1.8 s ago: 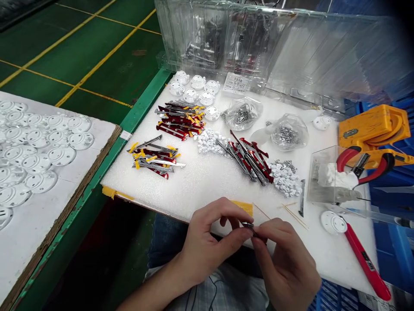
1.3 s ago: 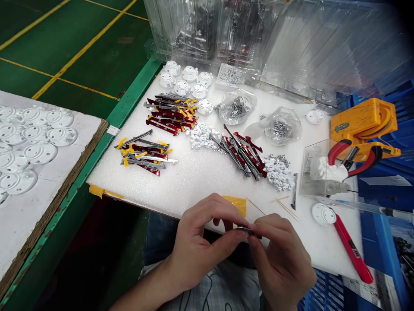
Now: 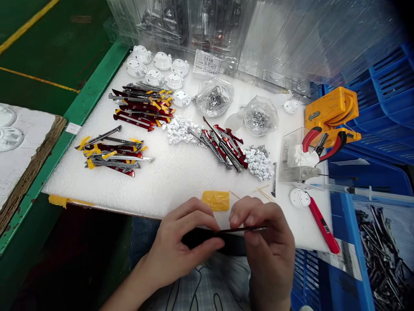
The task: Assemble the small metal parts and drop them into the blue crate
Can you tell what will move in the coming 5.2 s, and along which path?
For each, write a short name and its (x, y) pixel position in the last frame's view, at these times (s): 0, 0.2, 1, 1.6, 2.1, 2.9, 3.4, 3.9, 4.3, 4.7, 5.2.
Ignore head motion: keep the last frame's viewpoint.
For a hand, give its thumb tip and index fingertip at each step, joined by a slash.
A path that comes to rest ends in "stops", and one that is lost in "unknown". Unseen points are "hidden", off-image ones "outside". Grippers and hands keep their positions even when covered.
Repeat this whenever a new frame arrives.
slim dark red and silver metal part: (241, 230) (235, 230) (226, 235) (199, 222) (191, 221) (189, 210) (186, 212) (206, 245) (207, 238) (207, 236) (210, 230)
wooden toothpick: (234, 194) (234, 194) (234, 194) (234, 194) (234, 197) (259, 207) (248, 203) (231, 210) (219, 205) (216, 204) (227, 210)
left hand: (223, 230)/(220, 233) (228, 232)/(237, 218) (240, 238)/(233, 238) (198, 219)/(201, 228) (195, 221)/(194, 221) (180, 204)/(174, 199) (182, 205)/(174, 195) (205, 233)/(198, 231) (207, 230)/(202, 228) (207, 227)/(203, 228) (210, 223)/(206, 227)
right hand: (248, 230)/(246, 230) (239, 235)/(231, 230) (228, 238)/(229, 234) (257, 201)/(254, 200) (239, 204)/(240, 201) (250, 200)/(243, 199) (244, 197)/(236, 197) (234, 200)/(229, 204) (226, 199)/(219, 201) (225, 200)/(219, 203) (235, 205)/(230, 209)

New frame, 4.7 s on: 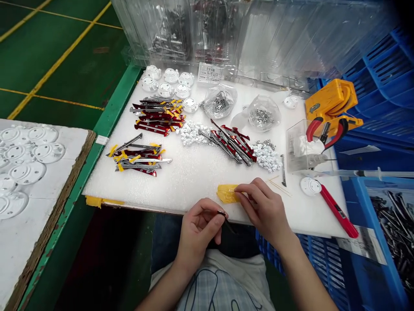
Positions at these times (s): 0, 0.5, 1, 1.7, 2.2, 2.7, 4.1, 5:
slim dark red and silver metal part: (227, 222) (230, 215) stops
wooden toothpick: (233, 192) (244, 195) (233, 208) (232, 209) (232, 209) (236, 209) (260, 194) (260, 194)
thin metal rod with black tip: (327, 161) (327, 161) (327, 161) (327, 161) (327, 161) (327, 161) hidden (257, 202)
right hand: (239, 191)/(233, 194) (249, 193)/(245, 197) (240, 203)/(234, 206) (238, 204)/(234, 208) (240, 204)/(235, 208) (244, 203)/(240, 207) unknown

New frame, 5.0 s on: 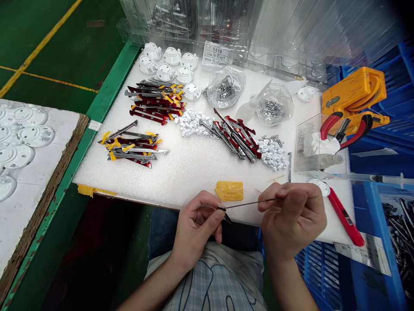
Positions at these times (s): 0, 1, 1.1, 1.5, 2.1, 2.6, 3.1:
thin metal rod with black tip: (257, 202) (260, 203) (259, 203) (259, 202) (275, 206) (344, 200) (394, 170)
right hand: (296, 187)/(278, 199) (298, 187)/(279, 199) (299, 186)/(279, 199) (291, 189)/(274, 197) (292, 190)/(284, 207) outside/(376, 211) outside

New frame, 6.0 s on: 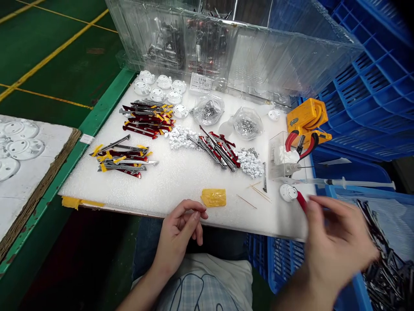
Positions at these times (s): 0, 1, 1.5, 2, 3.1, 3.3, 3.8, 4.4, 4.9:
slim dark red and silver metal part: hidden hidden (230, 154) (230, 154) (215, 225) (208, 224) (222, 231) (220, 230) (209, 226)
left hand: (206, 211)/(203, 213) (206, 213)/(204, 218) (205, 213)/(203, 218) (205, 214)/(203, 219) (208, 219)/(208, 223) (211, 220)/(214, 224) (225, 228)/(228, 229) (219, 227)/(226, 232) (204, 222)/(213, 227)
right hand: (291, 193)/(293, 192) (239, 163)/(237, 162) (239, 161)/(237, 162) (237, 156)/(236, 159) (226, 230)/(224, 228) (213, 229)/(210, 233) (227, 235)/(230, 229) (223, 230)/(225, 238) (240, 222)/(239, 225)

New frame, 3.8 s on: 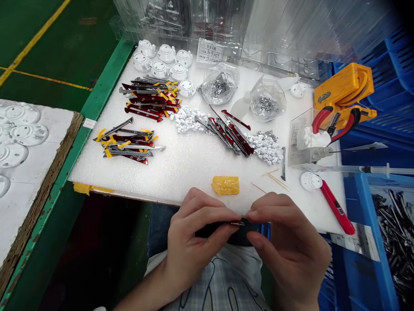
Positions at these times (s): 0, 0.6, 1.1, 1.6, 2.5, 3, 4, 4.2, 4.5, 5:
slim dark red and silver metal part: (238, 223) (236, 222) (222, 216) (214, 205) (214, 200) stops
wooden toothpick: (259, 187) (259, 187) (259, 187) (264, 185) (231, 182) (234, 185) (222, 198) stops
left hand: (241, 219)/(245, 221) (233, 217)/(242, 223) (216, 211)/(227, 218) (209, 200)/(219, 205) (205, 197)/(214, 202) stops
right hand: (243, 227)/(247, 221) (238, 220)/(241, 231) (256, 211)/(256, 216) (269, 189)/(268, 193) (239, 182)/(232, 184) (242, 183)/(237, 187) (234, 193)/(225, 197) (234, 194)/(227, 196) stops

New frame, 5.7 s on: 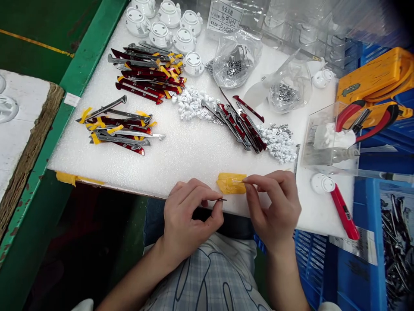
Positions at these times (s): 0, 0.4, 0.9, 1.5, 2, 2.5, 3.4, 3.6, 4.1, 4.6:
wooden toothpick: (239, 182) (236, 183) (231, 197) (232, 197) (233, 198) (235, 198) (230, 197) (235, 195) (237, 183) (240, 186)
right hand: (252, 182)/(244, 182) (247, 182)/(240, 182) (241, 194)/(236, 197) (241, 195)/(236, 197) (243, 195)/(240, 197) (244, 195)/(240, 196) (241, 193)/(235, 196) (245, 193)/(240, 194) (245, 182)/(240, 182) (247, 186)/(243, 187)

